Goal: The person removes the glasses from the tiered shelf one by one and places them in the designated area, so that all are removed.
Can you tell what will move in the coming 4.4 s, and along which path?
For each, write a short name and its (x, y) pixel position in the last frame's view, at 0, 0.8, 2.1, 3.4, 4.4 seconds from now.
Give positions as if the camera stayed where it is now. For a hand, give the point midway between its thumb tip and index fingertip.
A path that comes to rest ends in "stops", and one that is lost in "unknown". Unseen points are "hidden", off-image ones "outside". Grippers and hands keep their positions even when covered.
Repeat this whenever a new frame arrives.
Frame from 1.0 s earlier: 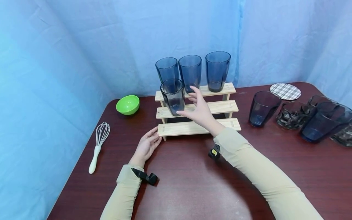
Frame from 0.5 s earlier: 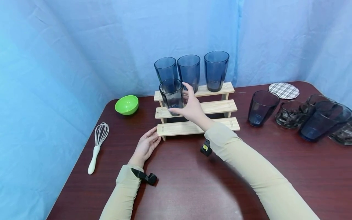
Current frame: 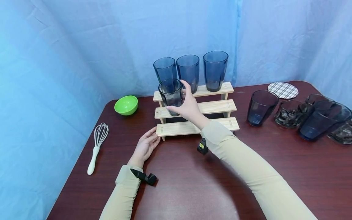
smoky blue drinking glass: (172, 97) (172, 97) (177, 103) (186, 108) (210, 118)
right hand: (177, 93) (177, 93) (181, 99) (191, 106) (215, 116)

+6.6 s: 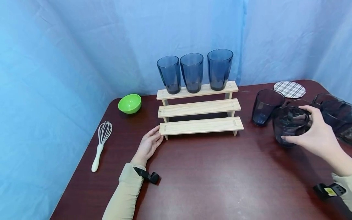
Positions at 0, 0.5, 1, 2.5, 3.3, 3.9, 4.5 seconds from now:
smoky blue drinking glass: (290, 125) (293, 125) (295, 124) (294, 120) stops
right hand: (293, 121) (297, 120) (304, 120) (303, 114) (309, 107) (283, 108) (256, 101)

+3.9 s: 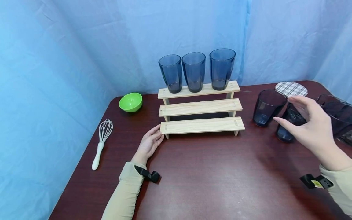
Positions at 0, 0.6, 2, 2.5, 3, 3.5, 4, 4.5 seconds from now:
right hand: (285, 109) (258, 101) (238, 79) (234, 74) (232, 67) (228, 63) stops

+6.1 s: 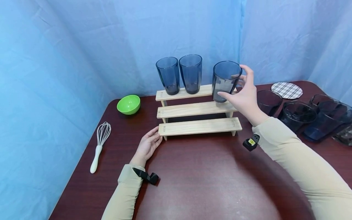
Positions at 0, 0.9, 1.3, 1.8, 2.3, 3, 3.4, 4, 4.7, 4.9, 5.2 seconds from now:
smoky blue drinking glass: (225, 81) (247, 102) (253, 111) (255, 121) (255, 125) (257, 126) (259, 126) (258, 124) (256, 122) stops
right hand: (231, 79) (254, 101) (260, 109) (261, 119) (260, 122) (264, 122) (267, 123) (266, 120) (264, 118) stops

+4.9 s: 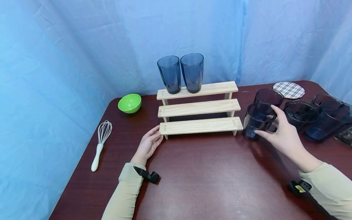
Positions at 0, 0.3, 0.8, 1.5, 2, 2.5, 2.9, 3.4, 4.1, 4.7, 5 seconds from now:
right hand: (266, 118) (267, 117) (270, 114) (274, 111) (263, 117) (242, 123) (233, 122) (227, 114) (219, 92) (209, 81) (206, 76)

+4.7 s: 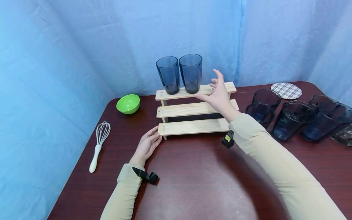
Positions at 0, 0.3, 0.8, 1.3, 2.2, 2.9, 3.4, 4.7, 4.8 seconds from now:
smoky blue drinking glass: (191, 74) (191, 74) (191, 74) (191, 74) (191, 74) (191, 76) (194, 79) (210, 106) (211, 109)
right hand: (207, 82) (204, 77) (199, 71) (197, 70) (196, 70) (197, 73) (200, 77) (217, 106) (219, 109)

